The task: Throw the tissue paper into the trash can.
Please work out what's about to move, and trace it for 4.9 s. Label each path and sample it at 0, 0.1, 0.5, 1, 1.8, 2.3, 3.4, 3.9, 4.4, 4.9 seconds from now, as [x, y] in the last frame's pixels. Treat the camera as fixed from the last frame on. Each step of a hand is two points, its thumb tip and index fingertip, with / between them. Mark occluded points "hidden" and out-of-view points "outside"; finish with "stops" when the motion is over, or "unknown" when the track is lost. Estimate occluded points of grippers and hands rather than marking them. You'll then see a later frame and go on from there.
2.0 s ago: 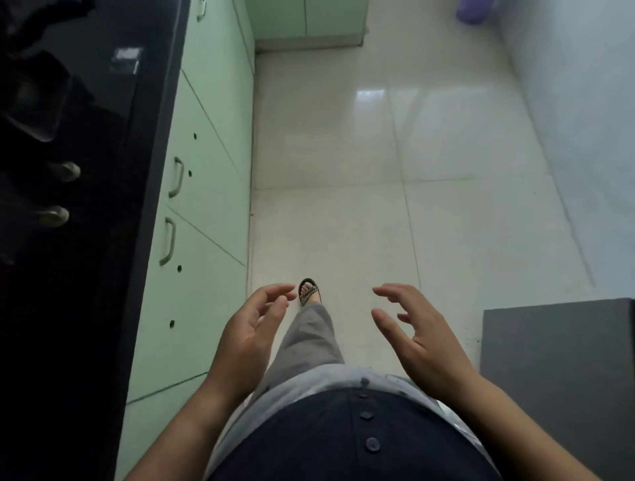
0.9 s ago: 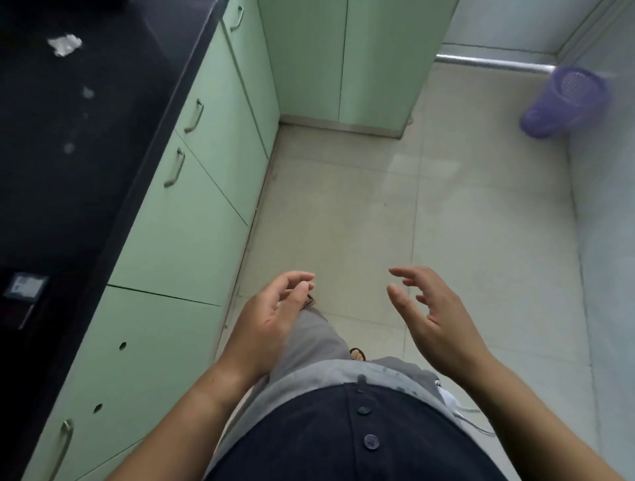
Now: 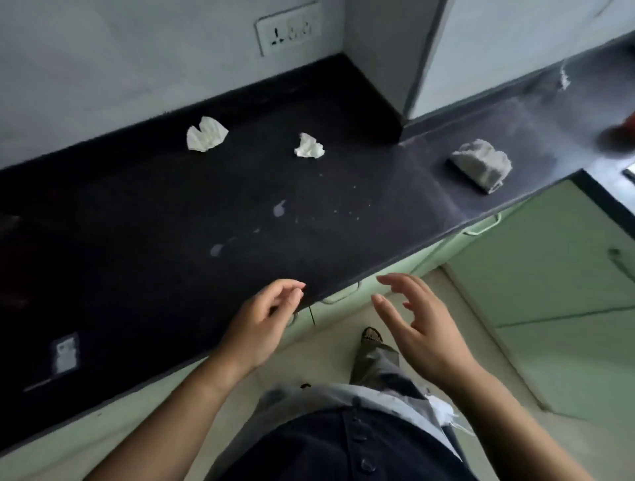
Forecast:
small crumpled white tissue: [309, 147] [309, 147] [309, 147] [302, 156] [199, 122] hidden hidden outside outside hidden
larger crumpled white tissue: [206, 135] [206, 135] [206, 135] [206, 135] [202, 140] [202, 151] [389, 214] outside outside outside
left hand: [300, 292]/[311, 288] [298, 256]/[304, 257] [220, 184]/[217, 192] [200, 188]/[188, 175] [194, 190]/[190, 177] [195, 189]/[190, 178] [347, 187]/[346, 185] outside outside outside
right hand: [376, 297]/[372, 279] [368, 245]/[363, 233] [289, 160]/[293, 147] [291, 151]/[293, 136] [192, 140]/[189, 125] [192, 151]/[191, 127] [385, 194]/[395, 187] outside outside unknown

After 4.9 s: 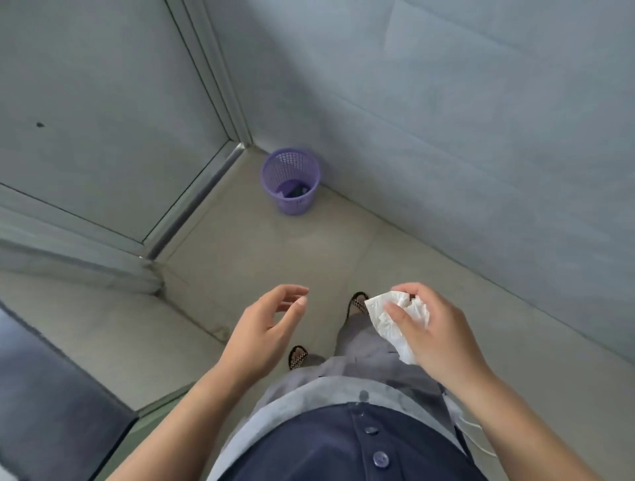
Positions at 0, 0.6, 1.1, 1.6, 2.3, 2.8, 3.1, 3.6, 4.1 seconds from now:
small crumpled white tissue: [417, 311] [370, 85] [298, 39] [288, 136] hidden hidden hidden hidden hidden
larger crumpled white tissue: [391, 321] [356, 127] [295, 80] [291, 156] [289, 183] [289, 183] [289, 183] [289, 183] hidden
left hand: [303, 299]/[312, 295] [295, 108]/[300, 108] [241, 65]/[245, 69] [251, 155]/[250, 156] [264, 177]/[258, 176] [243, 120]/[240, 127] [214, 51]/[218, 54] [210, 20]/[215, 22] [274, 153]/[266, 155]
right hand: [389, 303]/[389, 294] [349, 88]/[349, 84] [283, 44]/[283, 38] [281, 139]/[280, 137] [286, 171]/[290, 170] [264, 109]/[268, 117] [248, 44]/[244, 52] outside/[234, 7] [263, 78]/[258, 110]

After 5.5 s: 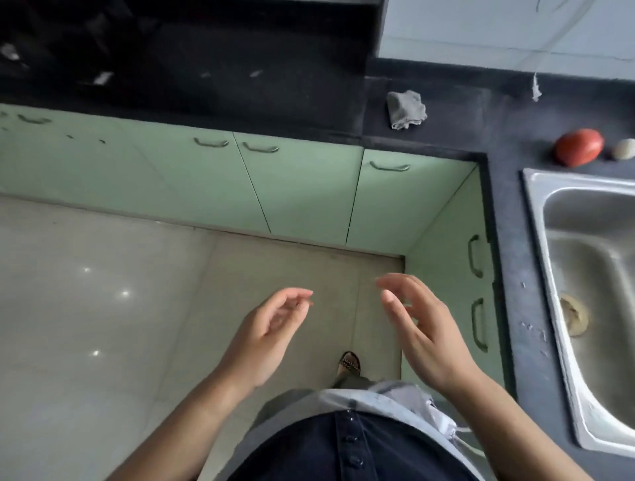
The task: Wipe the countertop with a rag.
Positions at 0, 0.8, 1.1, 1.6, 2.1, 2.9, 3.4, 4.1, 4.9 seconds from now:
gray cloth rag: [406, 109] [406, 109] [406, 109] [401, 108] [388, 113] [313, 104] [295, 96] [297, 86] [297, 76]
left hand: [308, 306]/[318, 296] [322, 91]/[326, 97] [349, 108]/[351, 104] [348, 118]/[351, 108] [346, 105]/[349, 96] [233, 103]/[237, 98] [233, 104]/[238, 95] [239, 99]/[241, 92] [238, 99]/[240, 95]
right hand: [386, 292]/[372, 287] [343, 64]/[343, 78] [382, 79]/[389, 84] [389, 106]/[400, 98] [378, 112]/[386, 105] [302, 100]/[313, 94] [283, 91]/[294, 92] [289, 84]/[296, 81] [288, 74]/[297, 70]

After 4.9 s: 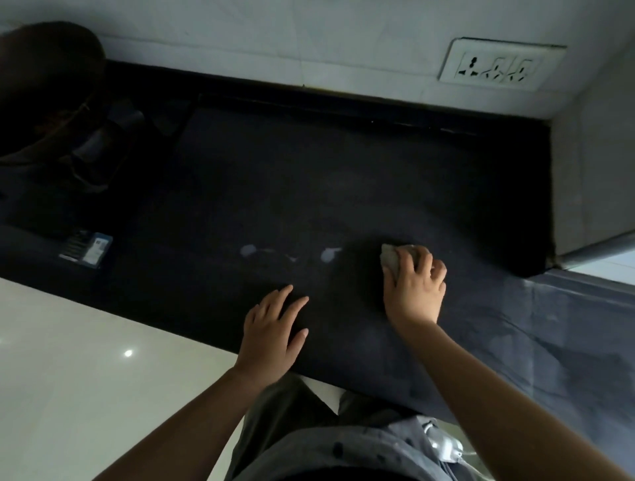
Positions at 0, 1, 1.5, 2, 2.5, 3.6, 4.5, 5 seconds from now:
gray cloth rag: [400, 263] [278, 279] [256, 242] [266, 230] [260, 262] [263, 294] [429, 338] [416, 294]
left hand: [304, 330]/[304, 300] [198, 274]/[210, 250] [199, 275]/[211, 251] [199, 274]/[210, 250] [191, 276]/[210, 251] [202, 296]/[217, 268] [336, 359]/[337, 324] [337, 357]/[337, 322]
right hand: [387, 269]/[401, 253] [265, 286]/[288, 272] [248, 252]/[264, 239] [258, 233]/[276, 222] [252, 268]/[269, 254] [253, 304]/[270, 287] [415, 346]/[428, 324] [398, 301]/[411, 282]

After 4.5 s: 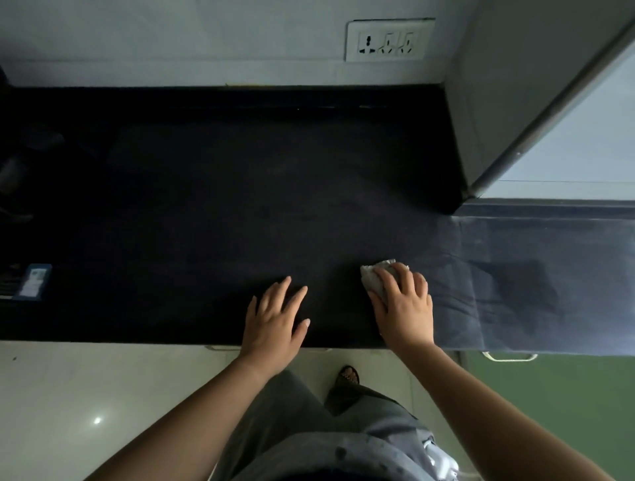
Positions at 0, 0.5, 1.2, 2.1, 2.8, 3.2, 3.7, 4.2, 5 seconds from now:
gray cloth rag: [381, 280] [362, 247] [315, 263] [224, 246] [235, 256] [272, 320] outside outside [565, 276]
left hand: [306, 322]/[301, 293] [306, 321]/[301, 291] [262, 280]/[259, 256] [143, 270]/[152, 248] [140, 273]/[151, 250] [173, 312]/[187, 282] outside/[395, 469] [511, 443]/[512, 411] [510, 293]/[494, 259]
right hand: [372, 290]/[379, 271] [350, 258]/[358, 240] [307, 277]/[311, 256] [211, 257]/[225, 240] [220, 261]/[240, 247] [258, 324]/[277, 310] outside outside [556, 273]/[554, 256]

